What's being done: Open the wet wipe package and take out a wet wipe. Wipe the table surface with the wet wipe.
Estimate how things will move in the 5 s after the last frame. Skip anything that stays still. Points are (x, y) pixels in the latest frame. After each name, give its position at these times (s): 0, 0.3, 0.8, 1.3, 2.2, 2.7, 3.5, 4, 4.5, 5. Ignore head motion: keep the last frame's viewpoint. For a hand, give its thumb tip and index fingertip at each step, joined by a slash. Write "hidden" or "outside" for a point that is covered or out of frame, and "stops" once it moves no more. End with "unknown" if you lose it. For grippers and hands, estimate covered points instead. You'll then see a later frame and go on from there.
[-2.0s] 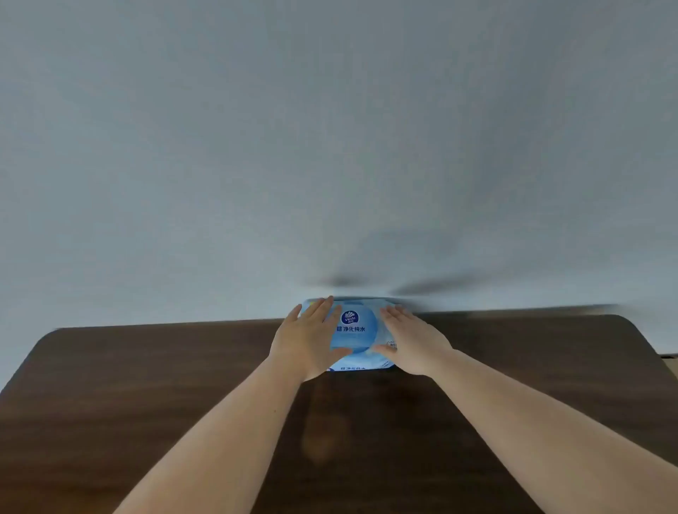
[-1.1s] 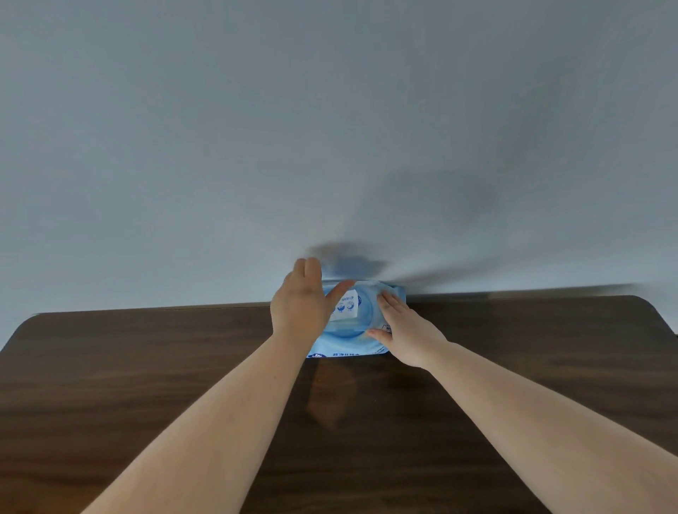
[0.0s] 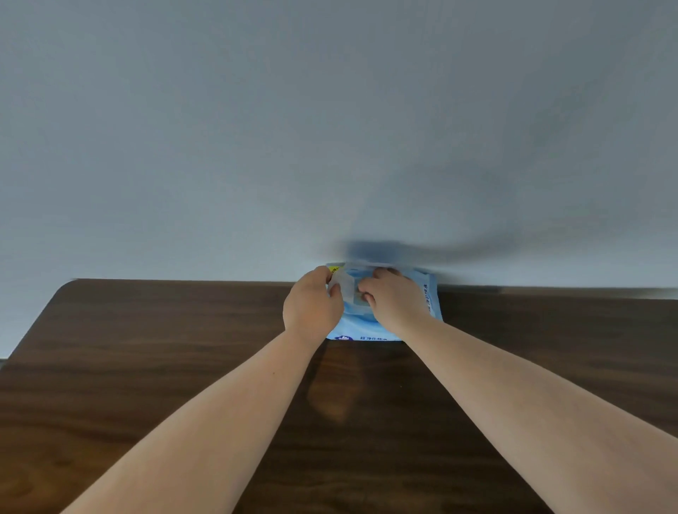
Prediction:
white wet wipe: hidden (369, 286) (383, 284) (373, 312) (254, 324) (238, 382) (89, 379) (127, 377) (340, 376) (551, 399)
left hand: (332, 280)/(330, 286) (322, 282)/(320, 291) (391, 294)/(370, 254) (350, 292)/(345, 294) (185, 356)/(182, 340) (109, 435)/(103, 417) (93, 482)/(46, 450) (97, 482)/(51, 450) (255, 429)/(231, 380) (455, 433)/(432, 372)
right hand: (365, 289)/(363, 285) (381, 274)/(380, 279) (394, 262)/(398, 268) (381, 267)/(391, 281) (255, 290)/(267, 298) (233, 399)/(236, 391) (45, 407)/(60, 365) (86, 399)/(100, 360) (309, 377)/(324, 342) (516, 391)/(531, 363)

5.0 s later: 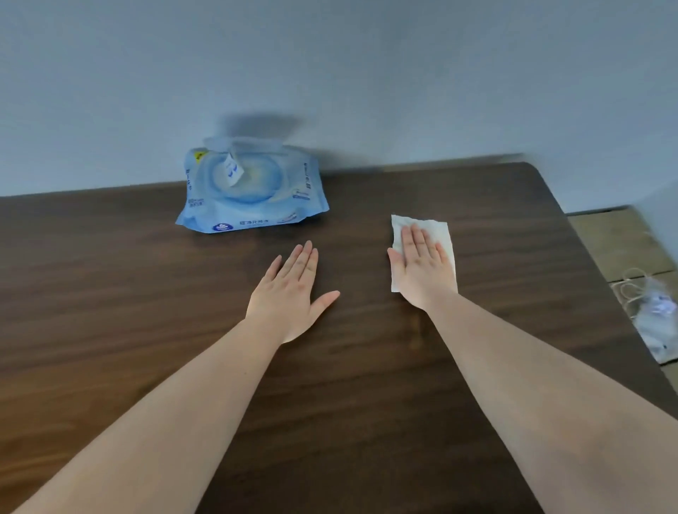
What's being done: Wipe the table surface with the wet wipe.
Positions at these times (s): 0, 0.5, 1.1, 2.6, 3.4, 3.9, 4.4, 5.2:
white wet wipe: (422, 250) (535, 255) (425, 257) (102, 295) (530, 266) (558, 283) (451, 317) outside
left hand: (337, 287)/(316, 242) (400, 293)/(370, 244) (364, 296)/(335, 253) (6, 428)/outside (400, 317)/(366, 269) (405, 317)/(367, 269) (284, 378)/(242, 329) outside
right hand: (394, 249)/(407, 225) (506, 249)/(520, 231) (398, 258)/(406, 230) (57, 321)/(63, 281) (503, 262)/(513, 240) (530, 278)/(542, 256) (421, 317)/(432, 286) outside

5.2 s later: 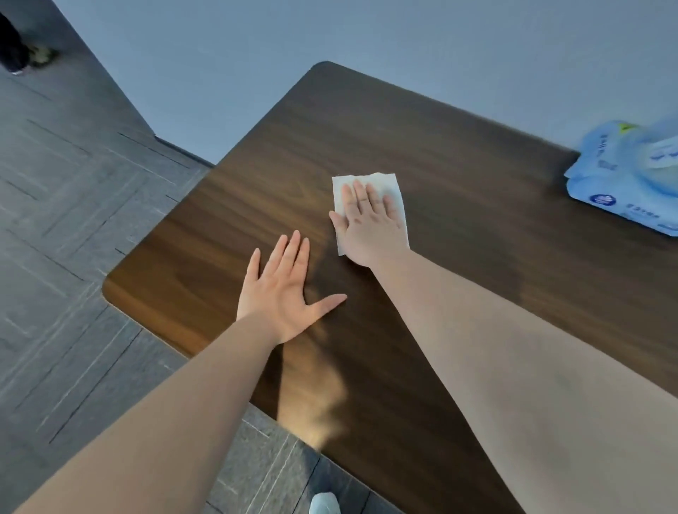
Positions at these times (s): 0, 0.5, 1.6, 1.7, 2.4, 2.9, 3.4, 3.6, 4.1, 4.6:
white wet wipe: (369, 211) (299, 188) outside outside outside (566, 323) (340, 224) (290, 212) (303, 243) (536, 368)
left hand: (344, 288)/(305, 233) (341, 288)/(309, 232) (642, 387)/(628, 322) outside/(672, 341) outside (432, 354)/(396, 279) (297, 322)/(259, 261) (296, 320)/(260, 259) (295, 324)/(260, 262) (429, 401)/(404, 325)
right hand: (336, 210)/(348, 183) (269, 192)/(273, 166) outside outside outside (529, 313)/(549, 283) (305, 227)/(319, 197) (254, 219)/(266, 189) (268, 253)/(280, 218) (495, 363)/(515, 323)

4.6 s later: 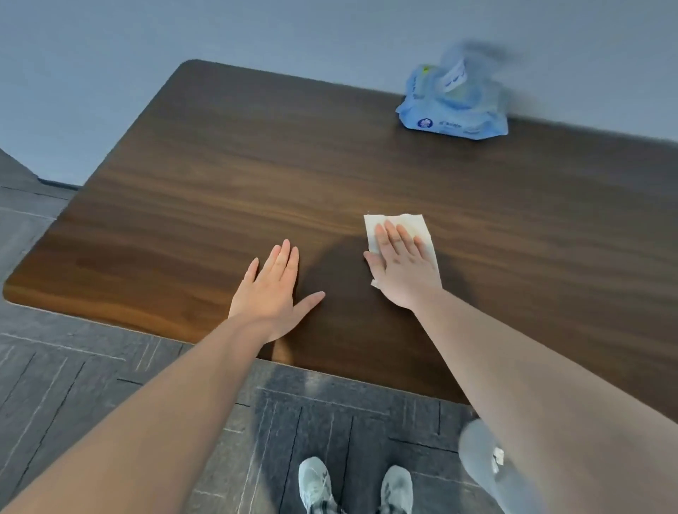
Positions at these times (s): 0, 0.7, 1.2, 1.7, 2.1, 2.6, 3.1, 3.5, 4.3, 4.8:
white wet wipe: (399, 248) outside (667, 322) (391, 235) (237, 216) (181, 211) (307, 234) (516, 276) outside (594, 327)
left hand: (322, 288)/(294, 242) (544, 332)/(506, 265) (532, 326)/(503, 263) (301, 291)/(258, 240) (237, 297)/(190, 249) (232, 298)/(191, 251) (243, 299)/(218, 260) (419, 301)/(397, 252) (591, 360)/(563, 299) (494, 331)/(470, 273)
right hand: (370, 252)/(380, 223) (664, 319)/outside (631, 309)/(655, 292) (362, 240)/(374, 212) (206, 229)/(213, 199) (152, 226)/(153, 200) (280, 248)/(285, 219) (488, 278)/(497, 251) outside (562, 322)/(573, 294)

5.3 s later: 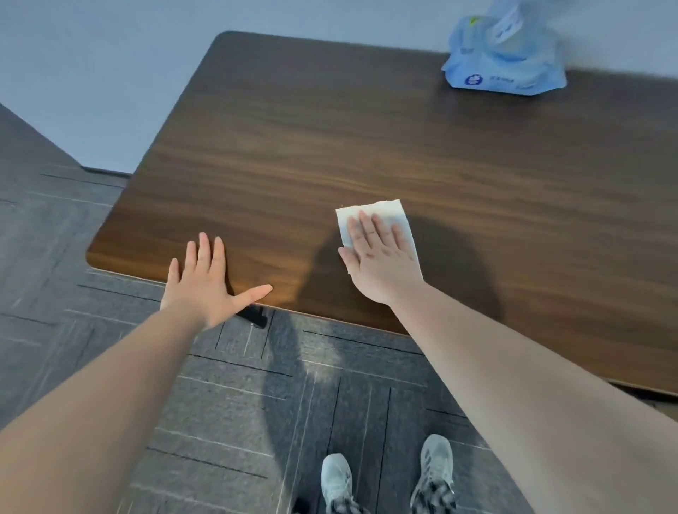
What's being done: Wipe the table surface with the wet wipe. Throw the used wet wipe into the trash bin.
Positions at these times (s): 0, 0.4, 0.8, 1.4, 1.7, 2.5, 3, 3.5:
white wet wipe: (376, 235) (262, 223) (245, 228) (387, 260) (543, 277) outside outside outside
left hand: (271, 285)/(218, 234) (260, 285)/(208, 233) (263, 291)/(202, 235) (358, 305)/(320, 231) (489, 311)/(468, 236) outside outside outside
right hand: (345, 246)/(353, 214) (230, 237)/(238, 207) (216, 247)/(217, 218) (355, 278)/(361, 242) (507, 284)/(518, 250) outside outside outside

